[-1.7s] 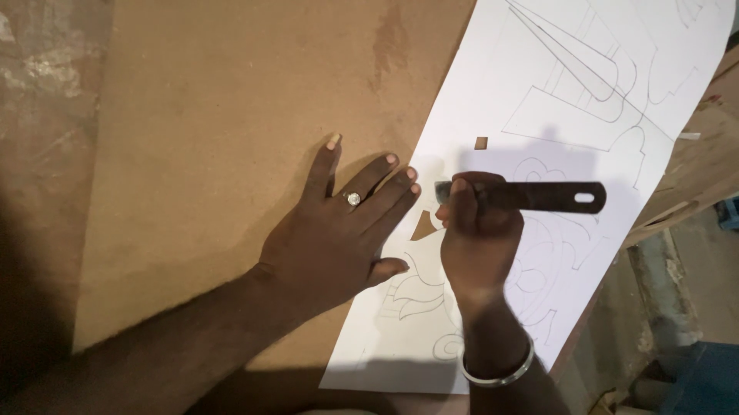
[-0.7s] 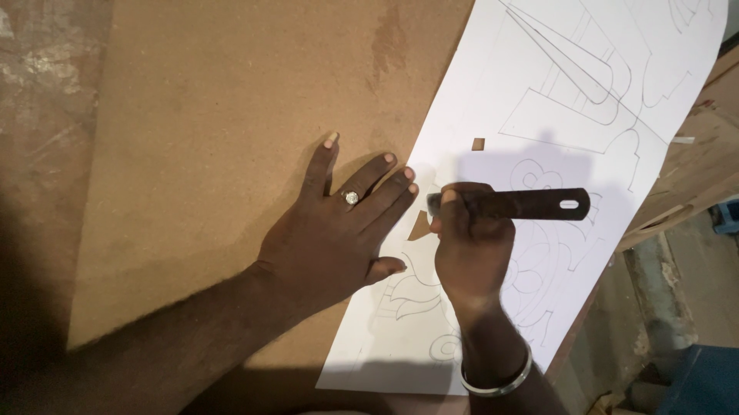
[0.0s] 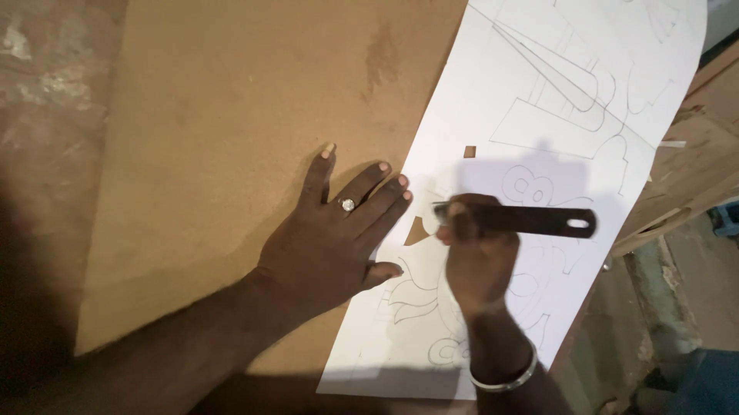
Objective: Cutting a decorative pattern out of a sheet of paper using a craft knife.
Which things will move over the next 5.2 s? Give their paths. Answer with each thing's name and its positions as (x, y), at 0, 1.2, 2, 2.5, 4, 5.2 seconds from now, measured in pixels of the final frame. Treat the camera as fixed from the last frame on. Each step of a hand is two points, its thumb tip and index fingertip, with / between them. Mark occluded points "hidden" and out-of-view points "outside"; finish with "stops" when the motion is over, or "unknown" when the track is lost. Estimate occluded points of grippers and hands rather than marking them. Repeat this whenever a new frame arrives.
craft knife with flat dark metal handle: (514, 218) (532, 222) (507, 222) (505, 216) (512, 233) (505, 264)
left hand: (395, 277)/(403, 194) (401, 275)/(406, 195) (407, 266)/(410, 198) (406, 264)/(411, 196) (406, 261)/(412, 191) (410, 226)/(411, 217)
right hand: (458, 205)/(451, 207) (474, 205)/(470, 202) (456, 204)/(445, 204) (454, 202)/(441, 202) (460, 210)/(456, 203) (465, 238)/(466, 227)

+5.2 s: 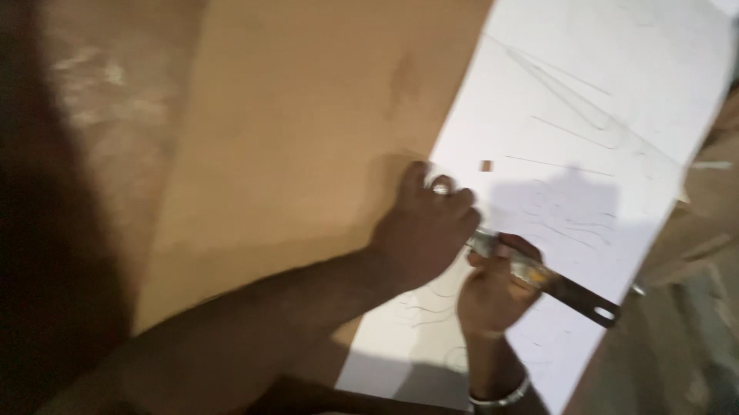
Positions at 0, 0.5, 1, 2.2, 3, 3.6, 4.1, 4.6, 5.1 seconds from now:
craft knife with flat dark metal handle: (544, 278) (543, 278) (548, 281) (548, 275) (565, 295) (573, 245) (559, 210) (556, 209) (546, 214)
white paper sheet with pencil pattern: (546, 193) (546, 193) (546, 193) (546, 193) (577, 207) (583, 205) (582, 188) stops
left hand: (459, 231)/(461, 224) (454, 221)/(451, 217) (456, 217)/(452, 218) (458, 217)/(455, 214) (430, 313)/(446, 275) (463, 274)/(471, 212) (459, 274)/(465, 217) stops
right hand: (507, 250)/(508, 240) (503, 244)/(502, 243) (506, 246)/(507, 244) (504, 245)/(504, 242) (531, 255)/(533, 246) (525, 226)/(517, 220) (502, 202)/(497, 201) (498, 204)/(493, 201) (494, 204)/(487, 205)

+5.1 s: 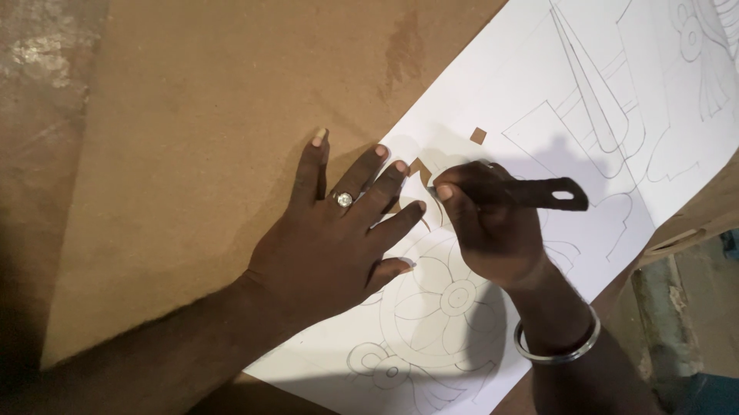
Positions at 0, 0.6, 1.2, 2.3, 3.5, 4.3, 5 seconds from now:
craft knife with flat dark metal handle: (509, 193) (526, 196) (517, 209) (538, 213) (527, 171) (523, 169) (527, 165)
left hand: (408, 273)/(413, 205) (408, 270)/(413, 206) (407, 271)/(413, 206) (410, 274)/(410, 195) stops
right hand: (446, 186)/(440, 189) (452, 194)/(447, 191) (452, 198)/(451, 192) (481, 193)/(475, 189) (466, 163)/(454, 167) (464, 163)/(450, 171) (461, 161)/(453, 165)

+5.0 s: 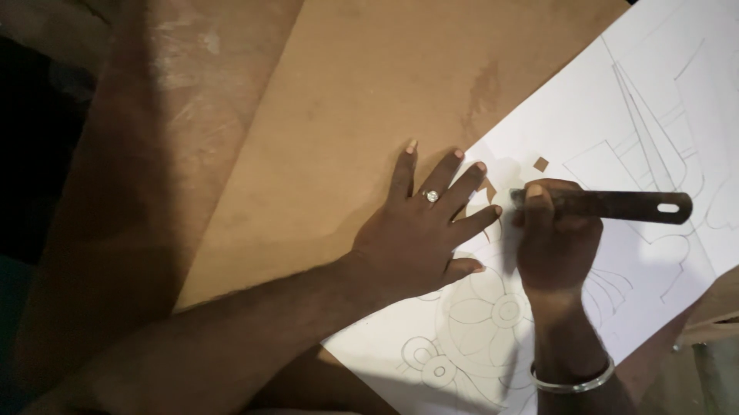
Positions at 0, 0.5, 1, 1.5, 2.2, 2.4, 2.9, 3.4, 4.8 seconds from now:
craft knife with flat dark metal handle: (602, 204) (595, 207) (598, 210) (596, 211) (601, 202) (600, 199) (595, 198) (590, 204) (590, 218)
right hand: (537, 191)/(528, 194) (533, 194)/(523, 198) (535, 194)/(524, 199) (534, 195)/(527, 198) (536, 189)/(524, 194) (533, 188)/(522, 193) (531, 190)/(521, 198) (528, 193)/(520, 199) (532, 214)/(525, 211)

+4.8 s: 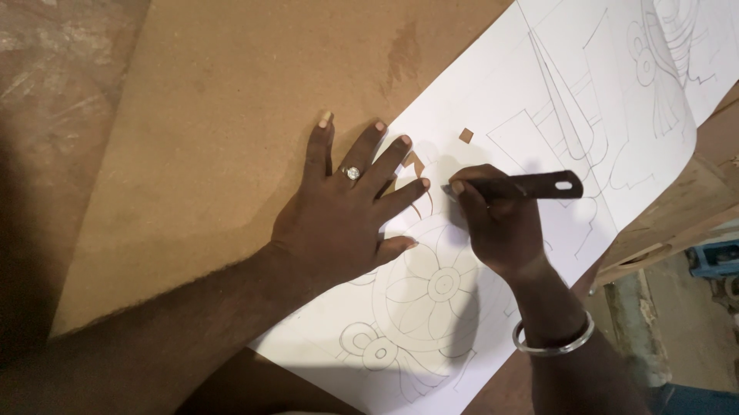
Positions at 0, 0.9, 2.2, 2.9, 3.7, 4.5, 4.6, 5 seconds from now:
craft knife with flat dark metal handle: (513, 187) (515, 195) (513, 216) (543, 266) (531, 248) (528, 219) (527, 218) (524, 223)
white paper sheet with pencil pattern: (531, 153) (531, 153) (531, 153) (514, 160) (480, 170) (473, 171) stops
left hand: (409, 247)/(420, 180) (409, 245)/(417, 177) (410, 245)/(417, 177) (410, 263)/(414, 185) (402, 258)/(414, 201) stops
right hand: (460, 187)/(454, 185) (460, 194)/(453, 200) (462, 208)/(450, 213) (511, 227)/(512, 219) (497, 217)/(496, 209) (481, 199)/(472, 204) (480, 199)/(471, 205) (476, 207)/(466, 213)

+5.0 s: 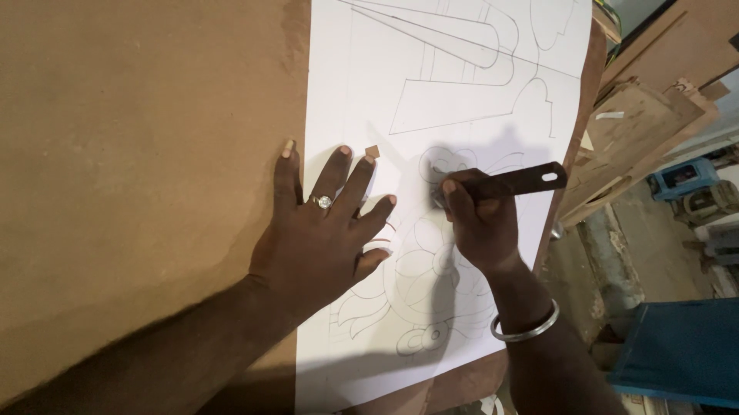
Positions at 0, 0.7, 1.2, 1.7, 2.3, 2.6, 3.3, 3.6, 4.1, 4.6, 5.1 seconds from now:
craft knife with flat dark metal handle: (500, 186) (501, 238) (494, 218) (496, 214) (489, 217) (488, 219) (483, 220) (481, 222) (476, 225) (472, 229) (469, 232)
white paper sheet with pencil pattern: (436, 148) (420, 157) (420, 149) stops
left hand: (387, 258)/(384, 198) (383, 265)/(379, 210) (393, 255)/(375, 209) (392, 258)/(377, 210) (388, 260)/(374, 213) (388, 262)/(373, 214) (388, 259)/(374, 212) (387, 261)/(374, 212) (388, 258)/(376, 210) stops
right hand: (449, 183)/(441, 191) (456, 217)/(449, 215) (451, 199)/(441, 196) (453, 198)/(437, 198) (445, 202)/(433, 202) (444, 204)/(432, 203) (439, 208)/(427, 205) (437, 210)/(425, 208) (432, 213)/(419, 214) (430, 218)/(414, 223) (423, 223)/(410, 227)

